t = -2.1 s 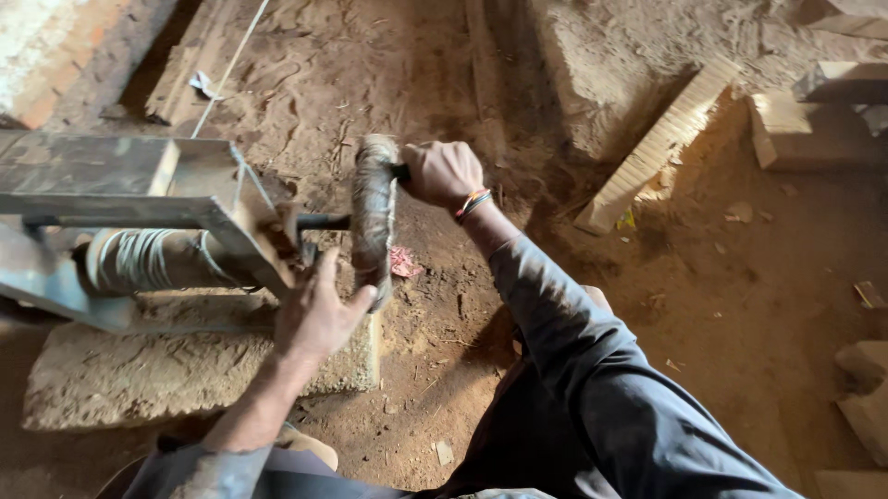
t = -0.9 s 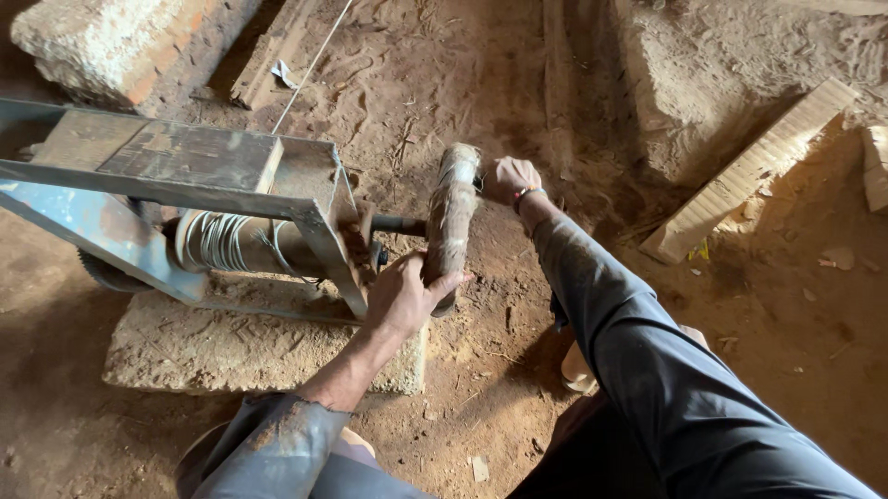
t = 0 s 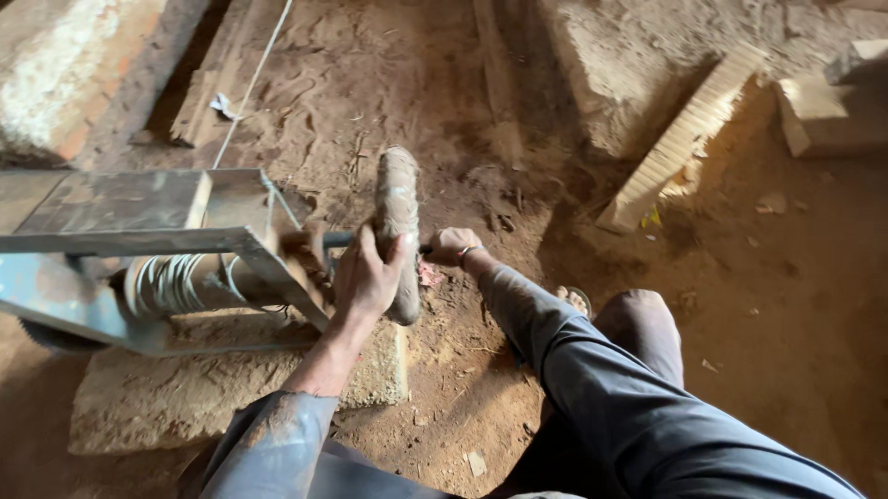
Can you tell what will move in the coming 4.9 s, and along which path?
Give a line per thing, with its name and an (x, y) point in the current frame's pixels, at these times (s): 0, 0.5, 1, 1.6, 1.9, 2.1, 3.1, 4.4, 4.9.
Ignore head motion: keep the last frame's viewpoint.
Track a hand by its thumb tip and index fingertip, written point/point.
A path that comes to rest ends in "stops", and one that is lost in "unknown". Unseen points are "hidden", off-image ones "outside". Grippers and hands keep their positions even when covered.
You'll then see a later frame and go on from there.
left hand: (405, 235)/(385, 230) (410, 247)/(369, 209) (408, 237)/(371, 182) (398, 197)/(378, 154) (407, 169)/(381, 156) (408, 174)/(376, 147) (399, 311)/(378, 304) (408, 267)/(382, 263) (415, 281)/(393, 276)
right hand: (420, 257)/(440, 254) (420, 298)/(435, 290) (412, 309)/(424, 299) (411, 272)/(419, 257) (406, 242)/(419, 232) (413, 204)/(423, 206) (414, 159)/(433, 160) (419, 292)/(438, 284) (425, 319)/(448, 313)

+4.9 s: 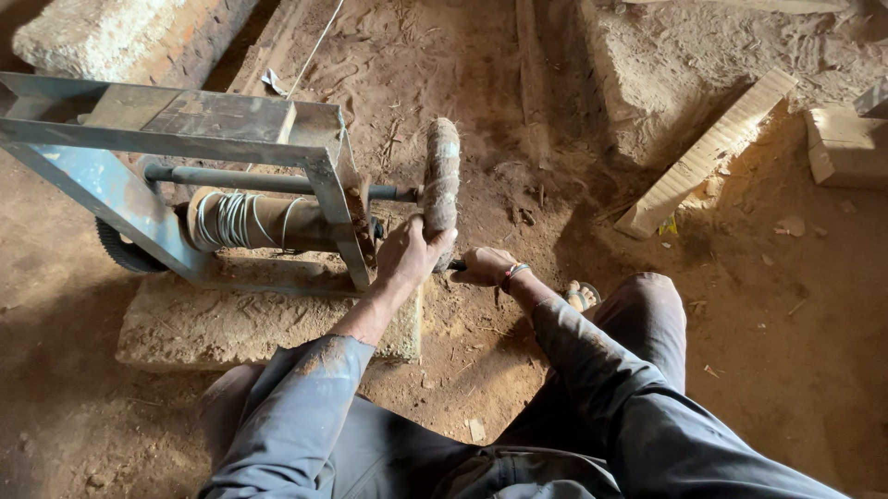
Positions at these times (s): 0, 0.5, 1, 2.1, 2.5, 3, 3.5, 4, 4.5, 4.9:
cloth-wrapped winch handwheel with crank handle: (441, 194) (443, 186) (443, 185) (440, 191) (438, 197) (435, 190) (430, 196) (423, 198) (426, 191) (429, 189)
left hand: (451, 233)/(428, 228) (455, 174)/(436, 184) (458, 141)/(441, 170) (433, 250)/(413, 226) (427, 275)/(414, 256) (443, 244)/(425, 241) (443, 222)/(418, 227) (437, 172)/(417, 186) (439, 201)/(408, 167) (440, 215)/(415, 172)
right hand: (450, 278)/(471, 276) (459, 258)/(469, 260) (459, 236)/(462, 226) (462, 128)/(475, 129) (459, 136)/(473, 136) (457, 144)/(474, 144) (446, 165)/(467, 164) (440, 204)/(457, 206) (441, 246)/(456, 244) (442, 262)/(460, 262)

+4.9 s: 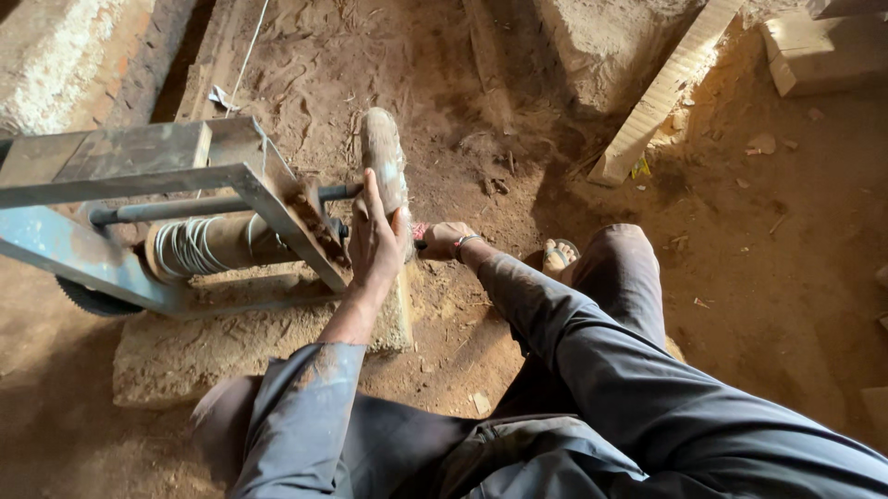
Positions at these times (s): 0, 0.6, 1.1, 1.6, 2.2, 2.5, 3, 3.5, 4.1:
cloth-wrapped winch handwheel with crank handle: (387, 184) (389, 183) (391, 185) (400, 185) (388, 184) (384, 184) (390, 191) (383, 206) (378, 204)
left hand: (399, 209)/(362, 172) (397, 190)/(363, 140) (379, 149)/(359, 101) (397, 133)/(379, 130) (388, 166)/(367, 143) (399, 241)/(352, 192) (409, 238)/(358, 192) (405, 229)/(350, 181) (394, 215)/(346, 172)
right hand: (418, 254)/(437, 250) (418, 265)/(433, 259) (414, 237)/(417, 222) (411, 201)/(420, 184) (396, 118)/(419, 125) (397, 113)/(419, 120) (416, 154)/(429, 155) (411, 206)/(427, 205) (410, 262)/(428, 258)

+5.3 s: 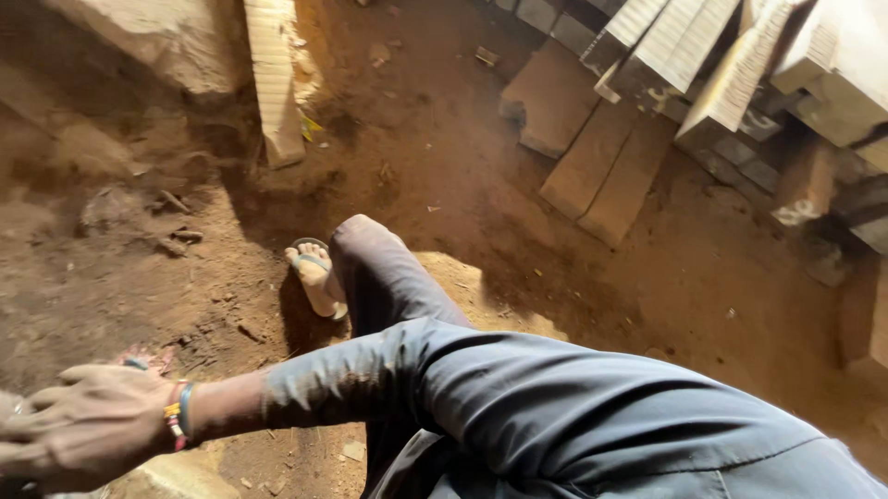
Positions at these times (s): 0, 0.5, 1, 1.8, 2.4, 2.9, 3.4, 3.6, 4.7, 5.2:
cloth-wrapped winch handwheel with crank handle: (11, 423) (28, 434) (42, 443) (22, 455) (50, 419) (33, 437) (16, 460) (8, 468) (9, 467) (40, 449)

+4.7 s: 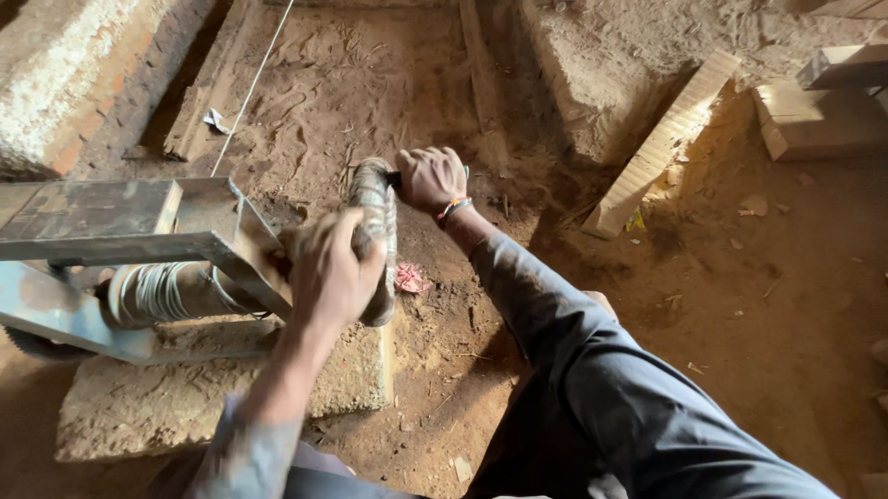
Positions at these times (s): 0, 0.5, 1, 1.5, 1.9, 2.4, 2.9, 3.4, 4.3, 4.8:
left hand: (374, 238)/(355, 213) (386, 330)/(348, 299) (397, 298)/(366, 287) (401, 277)/(347, 241) (393, 242)/(348, 193) (389, 190)/(362, 163) (382, 219)/(358, 195) (386, 315)/(343, 262) (397, 311)/(349, 255) (393, 296)/(355, 245)
right hand: (392, 170)/(406, 171) (410, 191)/(425, 197) (407, 265)/(427, 268) (408, 314)/(428, 307) (409, 321)/(431, 316) (403, 278)/(413, 270) (395, 231)/(404, 214) (389, 177)/(403, 177) (389, 209)/(417, 209) (396, 285)/(424, 288)

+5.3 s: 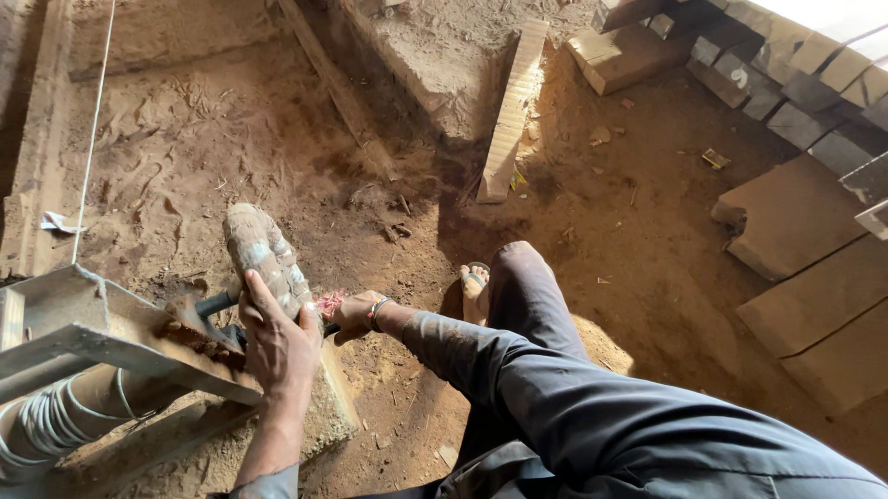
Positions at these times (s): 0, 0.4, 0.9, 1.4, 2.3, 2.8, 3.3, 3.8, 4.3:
left hand: (306, 304)/(242, 271) (282, 282)/(222, 237) (257, 243)/(223, 209) (265, 200)/(227, 207) (306, 361)/(251, 344) (319, 358)/(277, 345) (310, 324)/(278, 322) (275, 276)/(264, 289) (292, 291)/(239, 275)
right hand: (337, 346)/(345, 330) (333, 344)/(342, 330) (315, 312)/(319, 300) (295, 272)/(298, 260) (261, 202)/(289, 194) (276, 209)/(300, 200) (293, 232)/(318, 221) (316, 279)/(344, 272) (341, 331)/(356, 319)

